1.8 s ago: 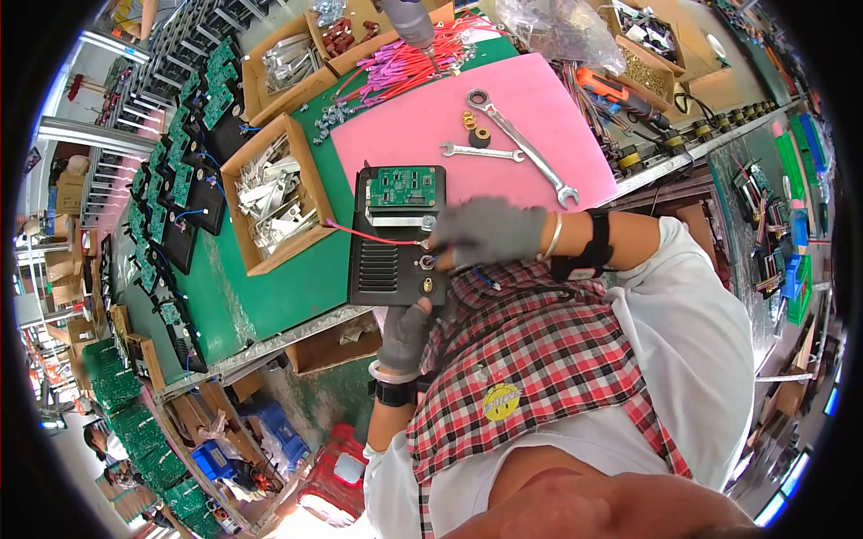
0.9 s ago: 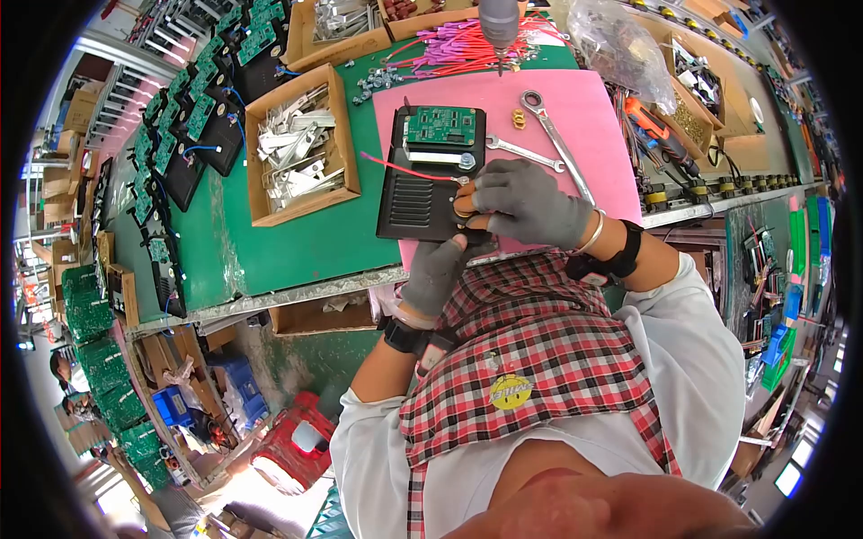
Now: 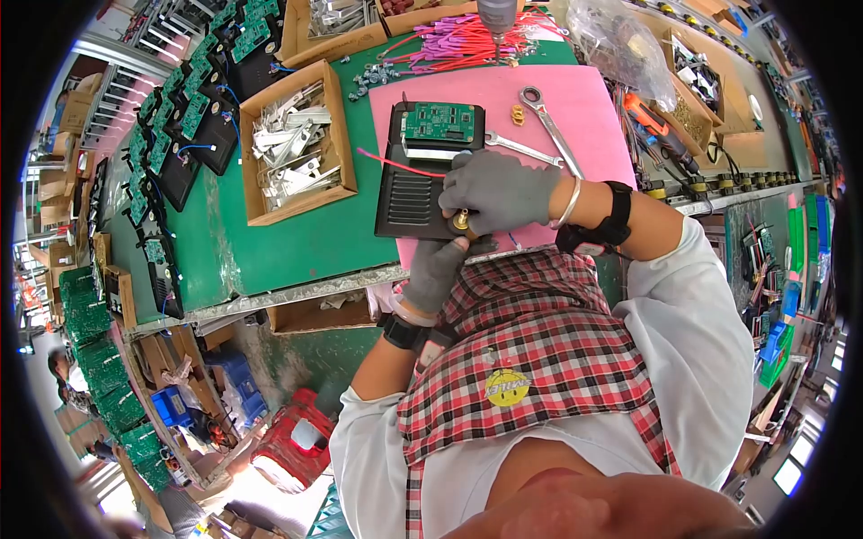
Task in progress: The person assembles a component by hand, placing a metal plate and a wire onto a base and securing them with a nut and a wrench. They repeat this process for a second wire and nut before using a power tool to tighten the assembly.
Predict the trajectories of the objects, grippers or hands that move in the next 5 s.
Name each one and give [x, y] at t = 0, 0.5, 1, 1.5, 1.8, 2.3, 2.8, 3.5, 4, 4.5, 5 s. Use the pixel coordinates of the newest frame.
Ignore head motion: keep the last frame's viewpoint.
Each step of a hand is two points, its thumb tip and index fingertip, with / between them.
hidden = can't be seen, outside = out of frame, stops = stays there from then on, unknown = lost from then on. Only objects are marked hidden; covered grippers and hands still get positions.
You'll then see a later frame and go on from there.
black panel with green circuit board: [430, 172] [434, 170] [432, 170] [428, 172] [427, 173] [427, 173] [427, 172] [438, 170] [453, 175] stops
large ratcheting combination wrench: [557, 139] [557, 139] [557, 139] [557, 139] [557, 139] [557, 139] [557, 139] [557, 139] [567, 148] [574, 195] [551, 181]
brass nut: [518, 120] [518, 120] [514, 114] [457, 218] [459, 218] [458, 219] [459, 219] [463, 219] [493, 210] stops
left hand: [464, 236]/[467, 204] [464, 238]/[471, 209] [463, 238]/[473, 212] [461, 237]/[471, 210] [461, 236]/[472, 208] [459, 239]/[473, 212] [460, 237]/[472, 209] [461, 237]/[463, 206] [425, 202]/[436, 194] stops
right hand: [471, 225]/[457, 212] [467, 219]/[466, 209] [517, 110]/[524, 105] [468, 220]/[458, 209] [473, 222]/[478, 204] [479, 202]/[478, 199] [476, 206]/[471, 197] [472, 216]/[470, 205] [556, 137]/[564, 127] [552, 203]/[550, 194] [533, 197]/[544, 186]

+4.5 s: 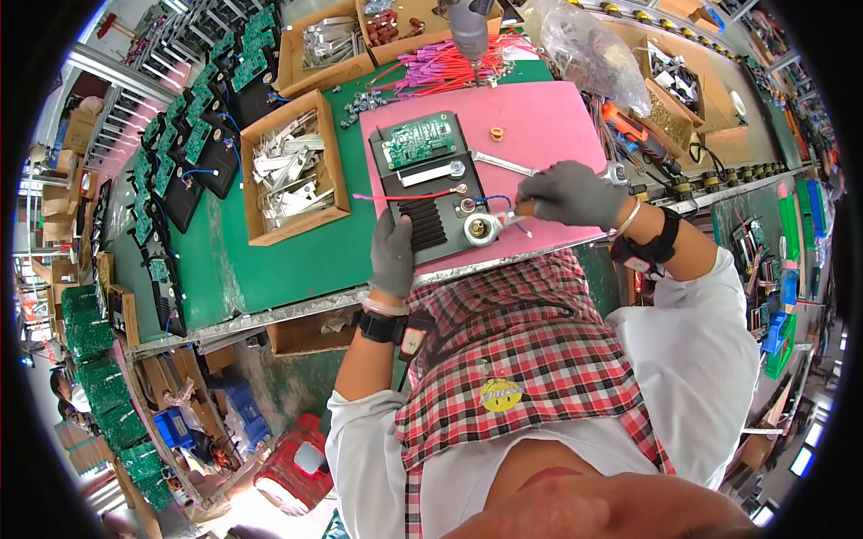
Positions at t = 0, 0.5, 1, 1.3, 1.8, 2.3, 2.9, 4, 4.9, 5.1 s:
large ratcheting combination wrench: [549, 201] [529, 192] [537, 194] [546, 220] [570, 136] [572, 134] [564, 133] stops
brass nut: [496, 135] [496, 135] [496, 135] [496, 135] [496, 135] [496, 135] [496, 135] [496, 135] [466, 231] [469, 230]
left hand: [408, 218]/[414, 213] [410, 214]/[419, 212] [406, 217]/[407, 217] [404, 221]/[407, 212] [381, 230]/[374, 228] [266, 192]/[268, 185] [423, 244]/[427, 254] [437, 244]/[430, 253] stops
right hand: [530, 211]/[528, 203] [514, 208]/[524, 197] [518, 212]/[519, 204] [517, 226]/[524, 224] [554, 149]/[558, 132] [555, 134]/[549, 126] [498, 145]/[501, 141] [475, 237]/[449, 217] [476, 239]/[472, 223] [481, 244]/[476, 221]

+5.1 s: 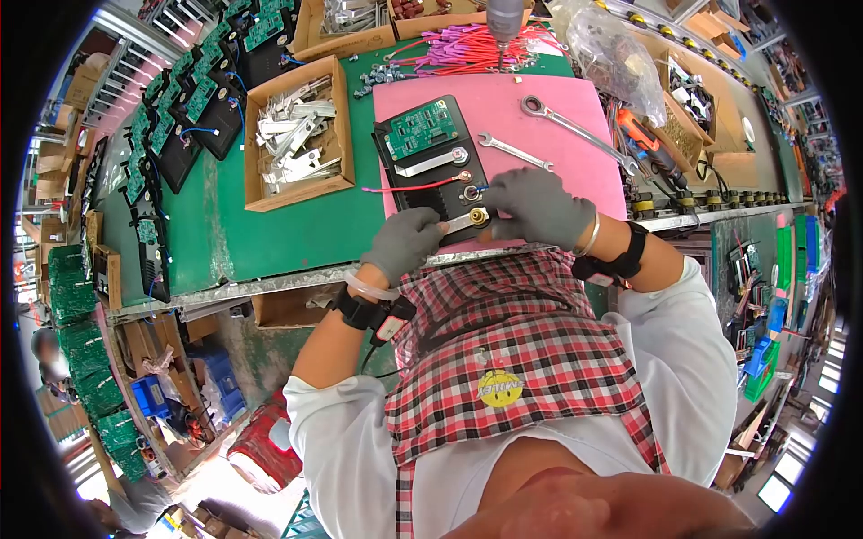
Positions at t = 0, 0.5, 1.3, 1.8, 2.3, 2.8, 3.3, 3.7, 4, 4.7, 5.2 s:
large ratcheting combination wrench: [581, 131] [581, 131] [581, 131] [581, 131] [581, 131] [581, 131] [581, 131] [581, 131] [581, 131] [561, 180] [549, 212]
left hand: [445, 224]/[435, 237] [444, 224]/[434, 236] [444, 227]/[438, 237] [444, 224]/[435, 235] [444, 225]/[436, 233] [444, 225]/[436, 233] [444, 226]/[435, 237] [444, 224]/[433, 236] [444, 224]/[434, 238] [438, 220]/[421, 218] [403, 205]/[389, 208]
right hand: [491, 231]/[488, 207] [492, 227]/[501, 206] [521, 108]/[511, 101] [481, 219]/[478, 208] [487, 236]/[490, 207] [490, 235]/[480, 201] [486, 225]/[482, 200] [480, 222]/[476, 205] [502, 195]/[497, 164] [562, 189]/[542, 167] [531, 224]/[520, 208]

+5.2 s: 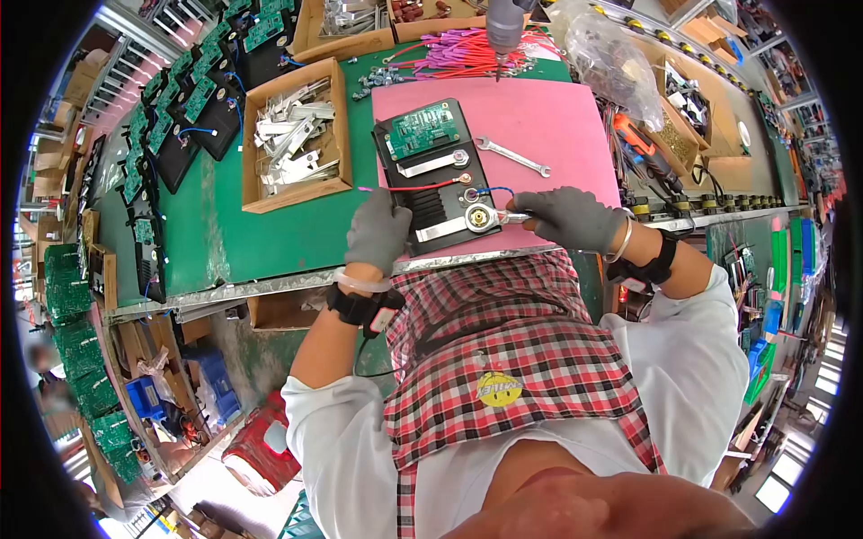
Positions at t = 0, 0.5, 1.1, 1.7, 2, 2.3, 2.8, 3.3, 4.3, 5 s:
black panel with green circuit board: [434, 175] [438, 176] [429, 186] [431, 191] [434, 187] [428, 195] [419, 195] [430, 193] [437, 189] [444, 189]
large ratcheting combination wrench: [546, 216] [551, 223] [547, 243] [571, 147] [575, 154] stops
brass nut: [479, 217] [487, 217] [485, 217] [481, 238] stops
flat silver metal strip: [446, 228] [453, 226] [452, 234] [449, 241] [437, 239] [431, 245] [423, 244] [438, 241] [449, 243] [458, 241]
red and black wire harness: hidden hidden hidden hidden hidden hidden hidden hidden [643, 218] [489, 219]
left hand: [401, 208]/[387, 210] [443, 246]/[431, 220] [450, 252]/[434, 230] [433, 263]/[426, 230] [422, 260]/[415, 222] [422, 257]/[415, 234] [415, 261]/[400, 233] [426, 254]/[413, 228] [429, 245]/[424, 220] [421, 247]/[427, 230]
right hand: [528, 227]/[517, 211] [529, 230]/[523, 218] [527, 242]/[520, 227] [576, 141]/[570, 121] [638, 142]/[635, 144] [634, 120]/[635, 116] [617, 99]/[617, 96] [625, 86]/[625, 79] [666, 182]/[653, 169] [458, 152]/[460, 148]

